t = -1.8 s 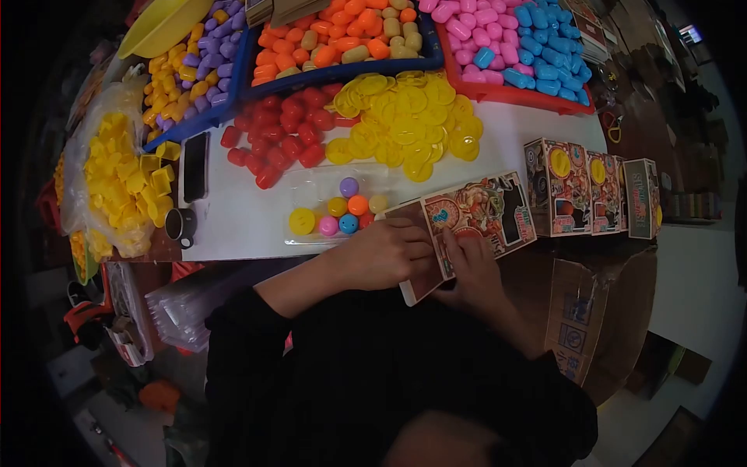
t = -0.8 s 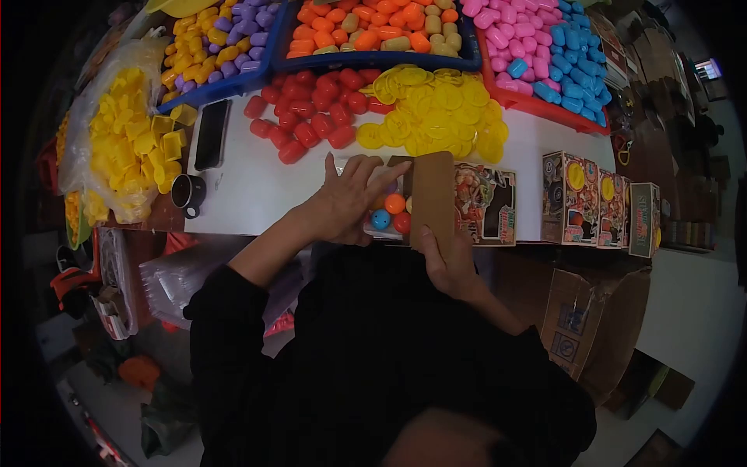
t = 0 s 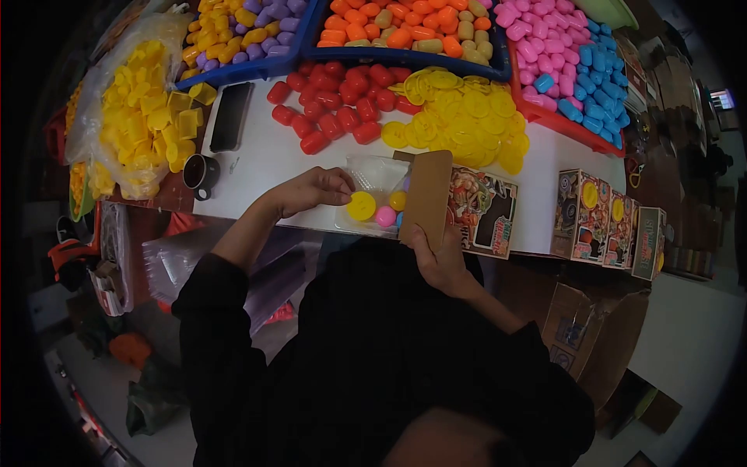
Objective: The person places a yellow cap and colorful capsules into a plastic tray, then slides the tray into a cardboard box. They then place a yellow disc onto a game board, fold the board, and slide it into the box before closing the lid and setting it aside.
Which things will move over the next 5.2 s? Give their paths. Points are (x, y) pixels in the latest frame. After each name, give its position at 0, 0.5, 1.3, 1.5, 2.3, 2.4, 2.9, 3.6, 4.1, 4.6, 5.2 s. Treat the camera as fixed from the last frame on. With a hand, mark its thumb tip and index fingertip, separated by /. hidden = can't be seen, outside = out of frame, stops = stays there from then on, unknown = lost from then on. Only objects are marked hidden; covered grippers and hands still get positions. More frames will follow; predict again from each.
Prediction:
printed cardboard toy box: (469, 210) (467, 206) (457, 208) (460, 207) (465, 202) (465, 203) (463, 203) (462, 204) (463, 203) (465, 208) (543, 221)
yellow plastic cap: (361, 207) (373, 202) hidden hidden hidden hidden hidden hidden hidden hidden (563, 236)
yellow disc: hidden hidden hidden hidden (467, 206) (466, 208) (444, 215) (441, 222) (446, 214) (450, 225) hidden
left hand: (349, 203)/(353, 204) (360, 198)/(364, 197) (406, 202)/(417, 202) (369, 167)/(379, 149) (424, 244)/(446, 203) (426, 243)/(446, 198) (431, 238)/(443, 183) (425, 218)/(428, 198) (432, 219)/(434, 155) (397, 169)/(374, 130) (541, 207)/(560, 176)
right hand: (414, 226)/(410, 229) (413, 227)/(408, 225) (439, 240)/(444, 205) (492, 200)/(494, 181) (479, 212)/(485, 195) (469, 225)/(474, 203) (449, 235)/(453, 210) (457, 236)/(452, 218) (440, 235)/(454, 202) (443, 266)/(461, 216) (565, 244)/(591, 218)

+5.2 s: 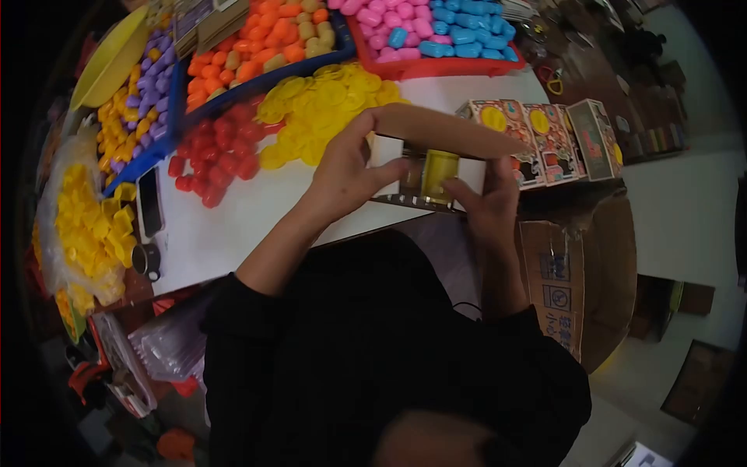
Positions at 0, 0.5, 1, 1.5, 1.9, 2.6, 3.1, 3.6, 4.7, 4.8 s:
printed cardboard toy box: (432, 169) (415, 145) (414, 149) (568, 130) (566, 135) (562, 131) stops
yellow disc: hidden hidden hidden (599, 146) (588, 156) hidden hidden hidden hidden hidden
clear plastic tray: hidden hidden hidden hidden hidden (146, 377) (263, 237) (285, 213) stops
left hand: (398, 158)/(402, 115) (406, 172)/(417, 114) (389, 195)/(402, 170) (179, 321)/(159, 320) (177, 375)/(170, 375) (149, 382)/(150, 388) (199, 279)/(201, 274) (127, 244)/(114, 241) (257, 236)/(249, 229) (258, 235)/(251, 228)
right hand: (453, 183)/(471, 140) (434, 180)/(429, 127) (433, 183)/(431, 112) (576, 169)/(599, 160) (574, 162)/(602, 159) (432, 136)/(441, 126) (311, 269)/(297, 258) (314, 255)/(298, 239) (247, 169)/(234, 168) (257, 167)/(243, 166)

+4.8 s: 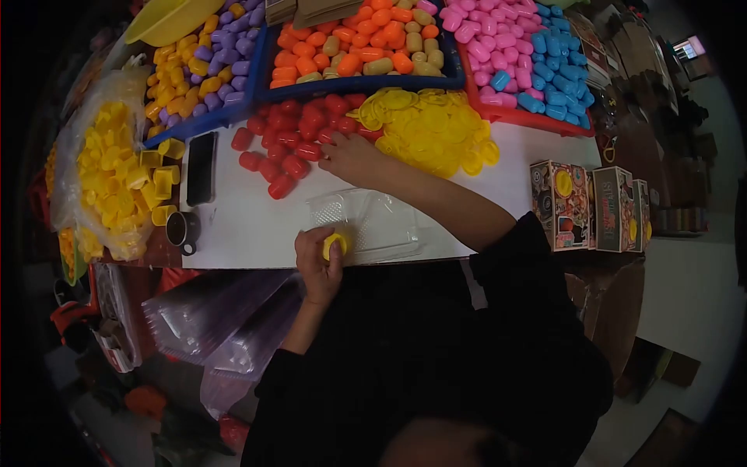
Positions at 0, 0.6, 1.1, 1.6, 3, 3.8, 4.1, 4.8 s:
yellow plastic cap: (335, 246) (337, 240) (339, 239) (334, 239) (329, 230) stops
blue capsule: hidden hidden hidden (434, 144) (355, 236) stops
pink capsule: hidden hidden hidden (455, 145) (375, 231) stops
purple capsule: hidden hidden hidden hidden hidden (254, 137) (271, 159) hidden
yellow capsule: hidden hidden hidden hidden hidden (242, 162) (258, 184) hidden
orange capsule: hidden hidden hidden hidden (396, 58) (338, 61) (355, 97) (410, 224)
left hand: (335, 241)/(330, 232) (336, 239)/(331, 229) (337, 240)/(331, 229) (341, 233)/(334, 223) (219, 68)/(223, 47) (227, 133)/(242, 120) (246, 153)/(260, 142) (376, 220)/(376, 206)
right hand: (340, 168)/(326, 162) (535, 76)/(540, 67) (529, 93)/(531, 90) (446, 161)/(436, 135) (394, 67)/(394, 45) (352, 72)/(342, 52) (377, 72)/(376, 61) (396, 235)/(396, 206)

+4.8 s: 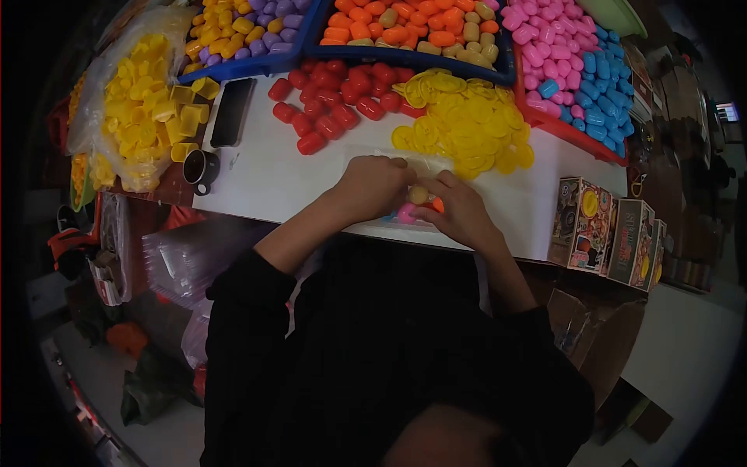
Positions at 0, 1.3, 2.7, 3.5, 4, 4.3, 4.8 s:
clear plastic tray: (409, 196) (409, 196) (409, 196) (409, 196) (409, 196) (389, 197) (390, 200)
red capsule: (423, 205) (423, 205) (423, 205) (423, 205) (423, 205) (410, 217) (410, 223)
pink capsule: (407, 214) (407, 214) (407, 214) (407, 214) (407, 214) (393, 213) (387, 216)
orange capsule: (437, 205) (420, 199) (420, 199) (420, 199) (420, 199) (421, 201) (423, 207)
tan capsule: (418, 195) (399, 195) (399, 195) (399, 195) (399, 195) (401, 196) (402, 204)
printed cardboard toy box: hidden outside (547, 220) (577, 213) (521, 230) (512, 228) (490, 225)
left hand: (403, 194)/(405, 180) (393, 117)/(398, 98) (519, 259)/(546, 194) (499, 211)/(485, 129) (451, 283)/(475, 277) (385, 241)/(435, 174) (367, 233)/(416, 165)
right hand: (420, 214)/(425, 185) outside (538, 260)/(569, 229) (608, 281)/(644, 229) (481, 287)/(499, 244) (465, 243)/(467, 230) (448, 239)/(439, 241)

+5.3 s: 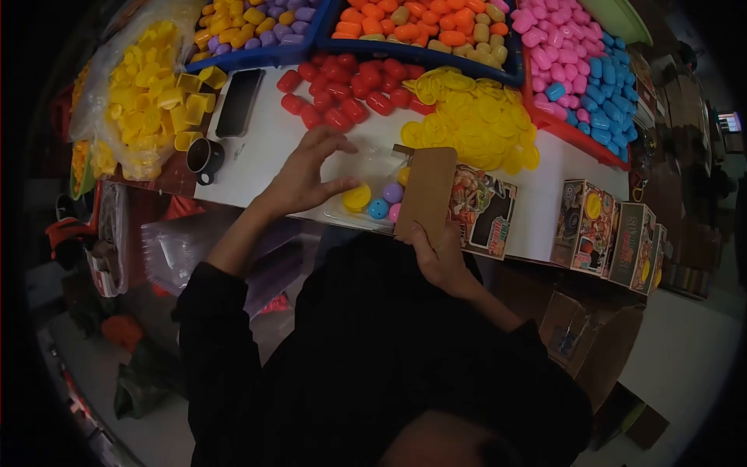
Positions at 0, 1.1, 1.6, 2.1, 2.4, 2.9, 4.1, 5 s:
printed cardboard toy box: (467, 208) (467, 207) (454, 206) (446, 206) (458, 200) stops
yellow disc: hidden hidden hidden hidden (485, 130) (451, 197) (437, 210) (441, 215)
left hand: (355, 198)/(357, 144) (351, 196)/(356, 201) (393, 193)/(409, 200) (400, 247)/(423, 221) (414, 236)/(433, 203) (420, 240)/(435, 206) (427, 217)/(427, 185) (380, 160)/(363, 122)
right hand: (411, 224)/(404, 228) (412, 225)/(405, 229) (420, 240)/(428, 200) (423, 134)/(427, 117) (469, 142)/(469, 126) (460, 196)/(472, 190) (440, 229)/(443, 205) (443, 222)/(451, 195)

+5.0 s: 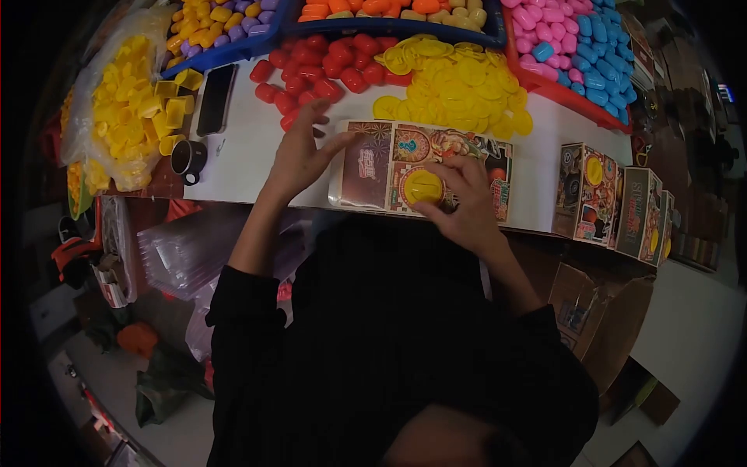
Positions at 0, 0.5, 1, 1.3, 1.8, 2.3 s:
printed cardboard toy box: (446, 173) (454, 178) (536, 188) (522, 201) (525, 169) (587, 167)
yellow disc: (423, 189) (427, 193) hidden hidden hidden (636, 166)
left hand: (353, 137)/(332, 101) (362, 154)/(355, 119) (476, 147)/(485, 116) (490, 196)/(527, 161) (498, 194)/(534, 148) (424, 167)/(395, 76)
right hand: (426, 197)/(432, 166) (420, 215)/(435, 177) (577, 206)/(577, 187) (544, 225)/(561, 189) (510, 220)/(539, 162) (603, 215)/(645, 187)

